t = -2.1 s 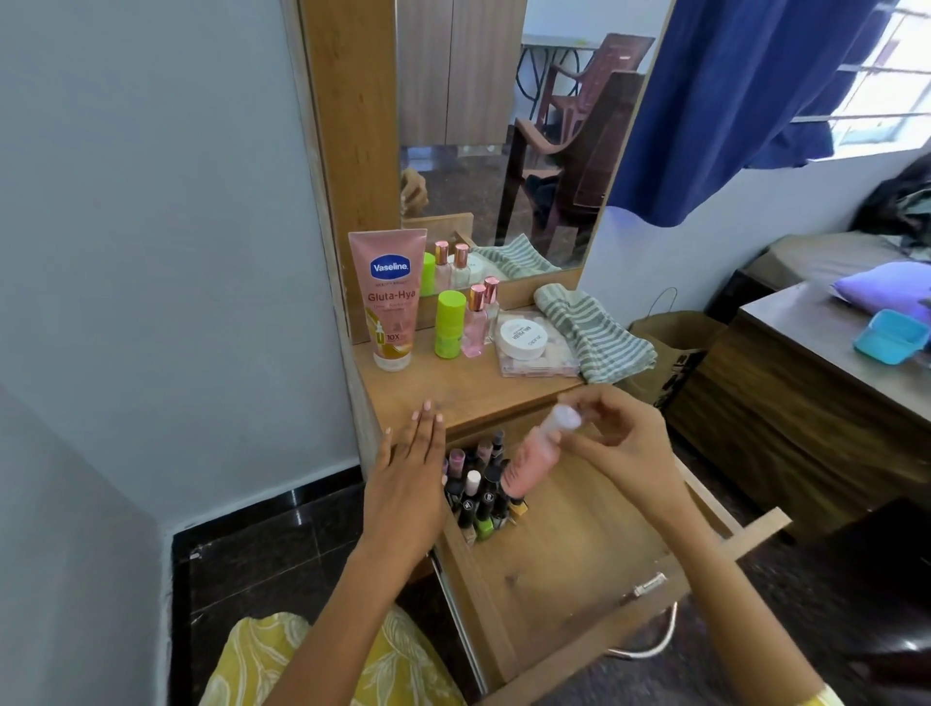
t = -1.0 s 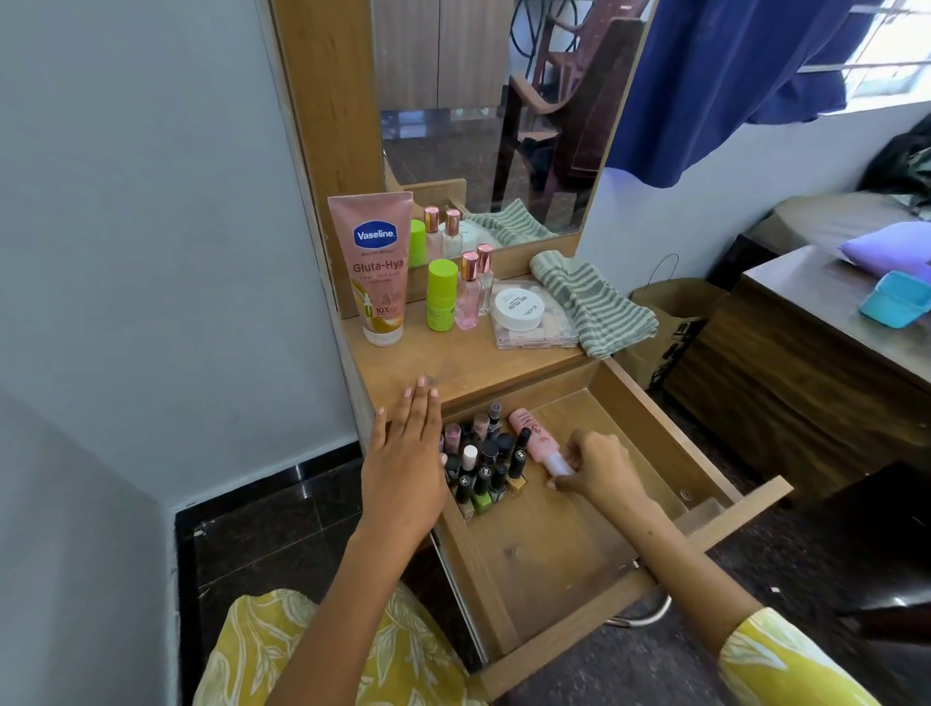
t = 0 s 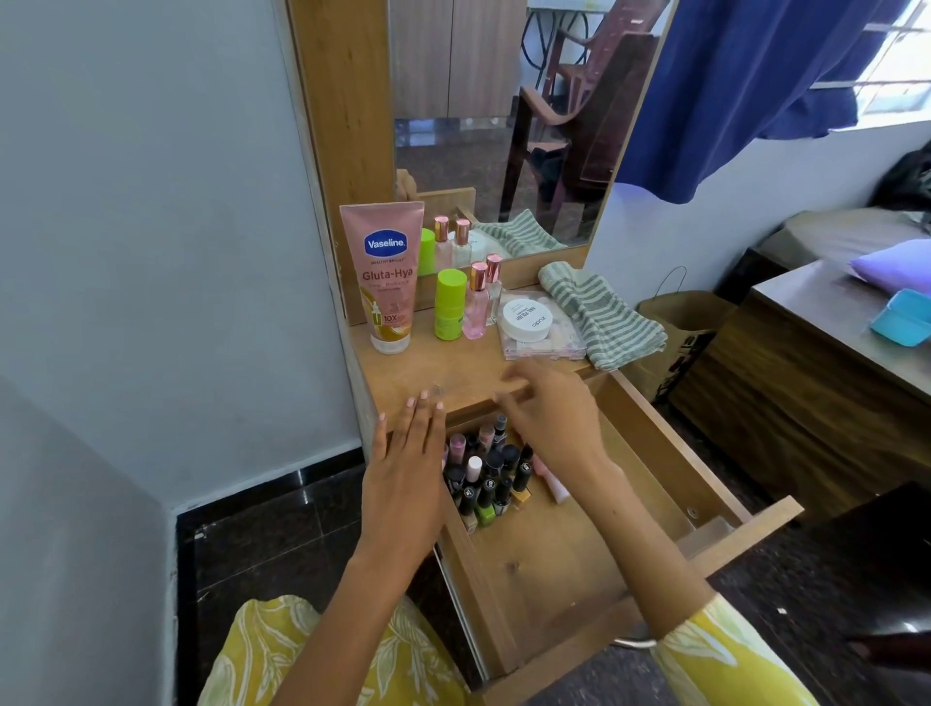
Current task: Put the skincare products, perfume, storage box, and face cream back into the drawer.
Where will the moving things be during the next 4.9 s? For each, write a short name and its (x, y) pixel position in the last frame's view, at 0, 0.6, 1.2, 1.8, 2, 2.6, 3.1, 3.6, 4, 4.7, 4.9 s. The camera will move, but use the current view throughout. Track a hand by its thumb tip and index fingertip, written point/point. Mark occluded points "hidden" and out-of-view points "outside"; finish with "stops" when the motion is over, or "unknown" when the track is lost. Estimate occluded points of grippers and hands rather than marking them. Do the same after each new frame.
lime green roll-on bottle: (449, 303) (446, 311) (535, 483) (487, 533) stops
pink perfume bottle: (474, 303) (474, 303) (474, 303) (474, 303) (474, 303) (476, 299) (467, 323) (542, 495) (521, 518) (516, 528) (516, 528)
left hand: (439, 451)/(433, 386) (435, 452)/(430, 394) (430, 461)/(430, 395) (430, 458)/(428, 396) (439, 454)/(429, 396) (449, 449)/(438, 388) (446, 449)/(439, 386) (449, 447)/(438, 387) stops
right hand: (493, 392)/(499, 383) (465, 311)/(453, 285) (536, 500)/(539, 451) (485, 553)/(478, 505) (497, 538)/(488, 493) (461, 314)/(483, 303) (465, 321)/(483, 322) (536, 494)/(561, 496) (506, 519)/(535, 521) (504, 361)/(517, 353) (489, 306)/(508, 304)

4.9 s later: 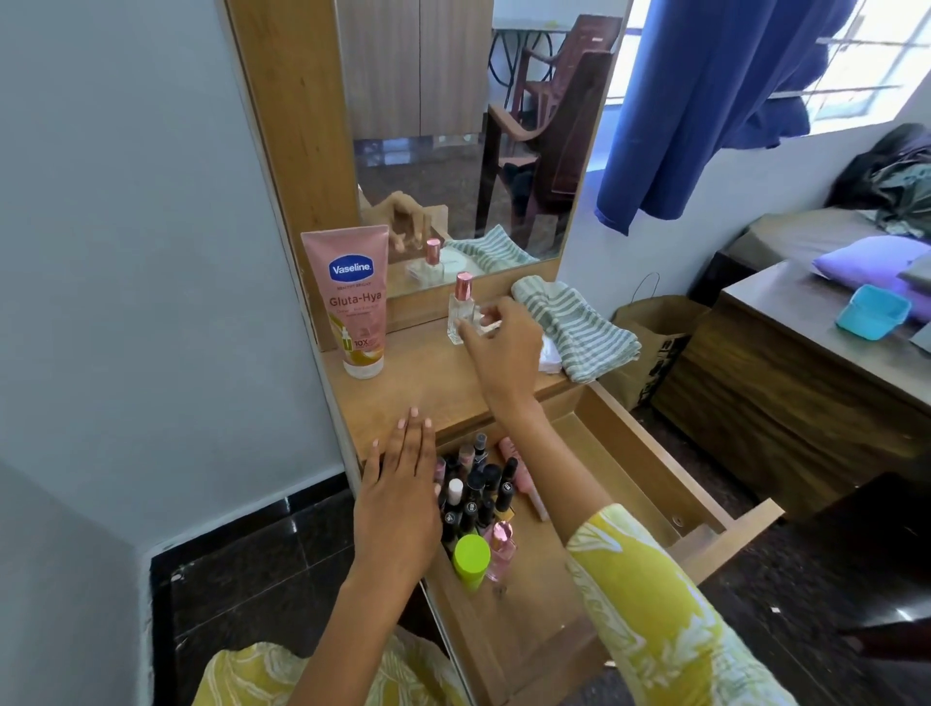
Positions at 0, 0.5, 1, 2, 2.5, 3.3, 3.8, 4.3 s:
clear perfume bottle with rose-gold cap: (461, 310) (460, 307) (507, 443) (524, 537) stops
round white face cream jar: (499, 334) (499, 334) (499, 334) (499, 334) (499, 334) (499, 334) (499, 327) (435, 369)
right hand: (461, 324)/(480, 321) (454, 310)/(474, 316) (505, 456)/(521, 439) (529, 564)/(536, 542) (540, 490)/(545, 456) (552, 487)/(542, 454) (481, 354)/(502, 328) (435, 380)/(460, 366)

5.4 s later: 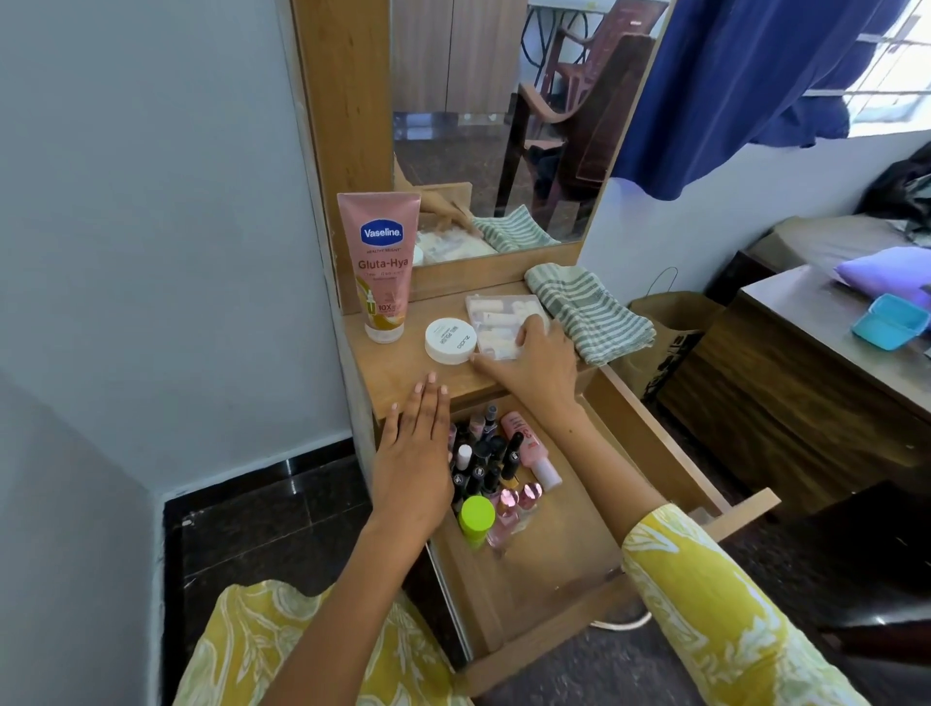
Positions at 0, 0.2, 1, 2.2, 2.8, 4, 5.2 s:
round white face cream jar: (451, 339) (451, 339) (451, 339) (451, 339) (451, 339) (622, 479) (640, 504)
flat clear plastic storage box: (506, 323) (506, 338) (583, 439) (593, 459) stops
pink Vaseline lotion tube: (381, 263) (381, 263) (381, 263) (381, 263) (381, 263) (381, 263) (397, 274)
left hand: (443, 437)/(434, 373) (443, 438)/(434, 376) (446, 439)/(435, 376) (446, 439)/(434, 376) (446, 439)/(434, 377) (446, 438)/(433, 375) (401, 212)/(394, 173)
right hand: (473, 357)/(521, 345) (488, 366)/(530, 351) (572, 462)/(601, 441) (541, 462)/(525, 442) (543, 388)/(532, 375) (598, 485)/(631, 476) (445, 338)/(451, 341)

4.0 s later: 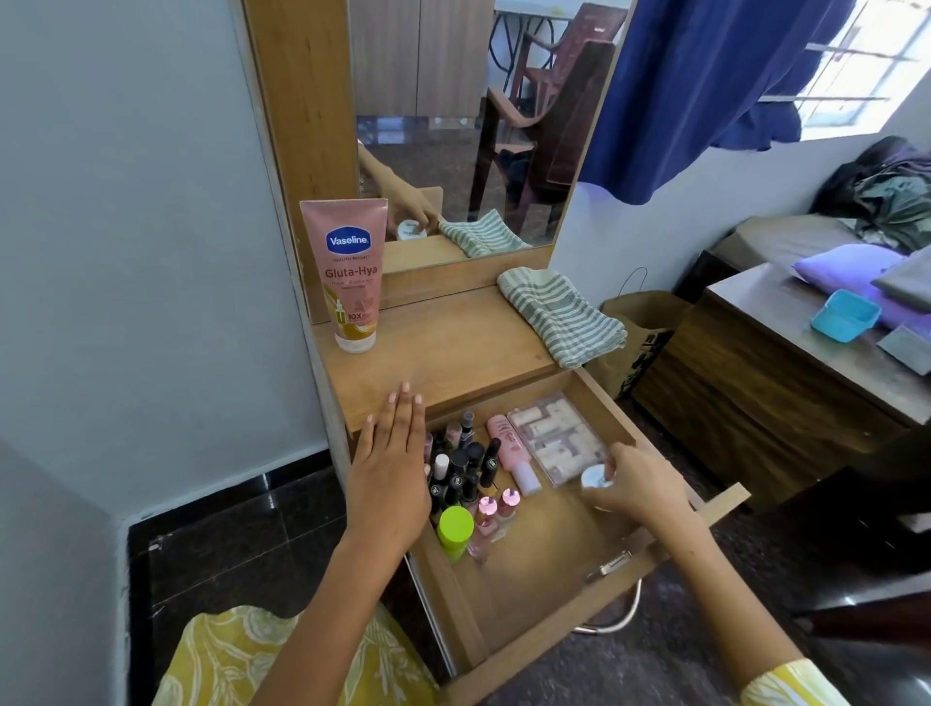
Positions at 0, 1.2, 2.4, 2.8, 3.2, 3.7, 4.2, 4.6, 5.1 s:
round white face cream jar: (598, 480) (613, 508) stops
pink Vaseline lotion tube: (349, 272) (364, 280) (551, 439) (564, 530) (543, 552) (527, 571) (521, 574) (518, 580) (525, 593)
left hand: (422, 447)/(406, 384) (366, 218)/(358, 179) (489, 371)/(486, 362) (449, 450)/(436, 394) (436, 446)/(418, 385) (432, 454)/(418, 385) stops
right hand: (576, 486)/(607, 476) (417, 346)/(423, 348) (564, 467)/(560, 410) (608, 532)/(560, 492) (589, 542)/(545, 513) (567, 547)/(532, 531) (552, 553)/(526, 537) (537, 556)/(522, 530) (506, 524)/(506, 499)

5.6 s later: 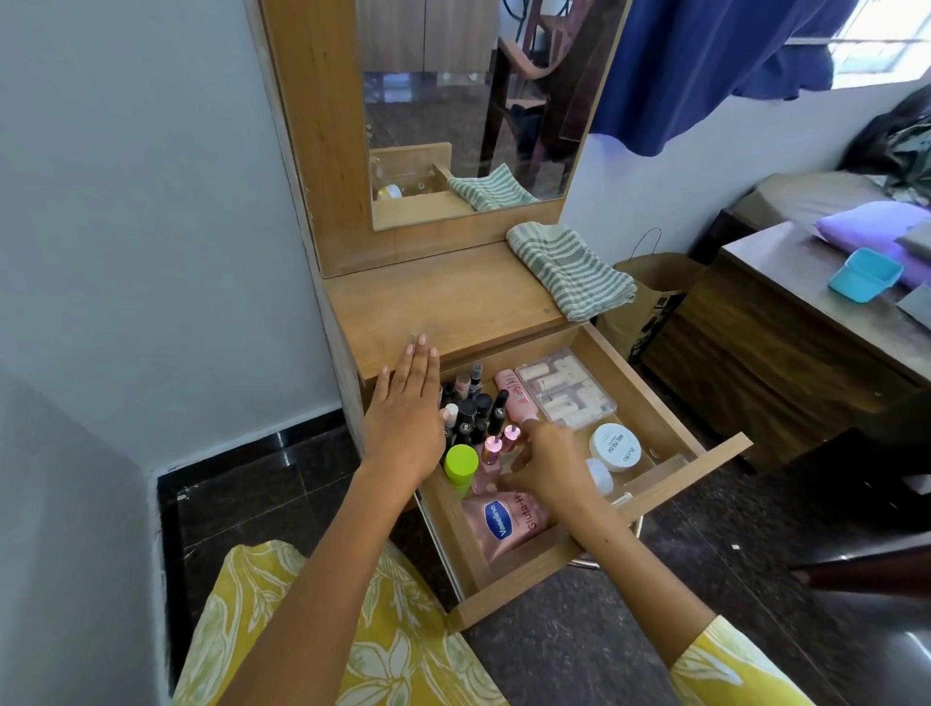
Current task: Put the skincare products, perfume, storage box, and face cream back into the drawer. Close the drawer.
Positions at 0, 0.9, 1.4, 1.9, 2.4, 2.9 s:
wooden drawer with metal handle: (556, 464) (556, 464) (550, 467) (531, 424) (508, 377) (490, 365)
left hand: (440, 399)/(426, 336) (520, 437)/(504, 362) (583, 636)/(574, 565) (533, 543)/(523, 492) (478, 439)/(465, 393) (457, 410)/(447, 363)
right hand: (488, 485)/(513, 447) (592, 491)/(599, 493) (580, 621)/(608, 540) (533, 543)/(554, 474) (481, 442)/(501, 390) (464, 412)/(482, 364)

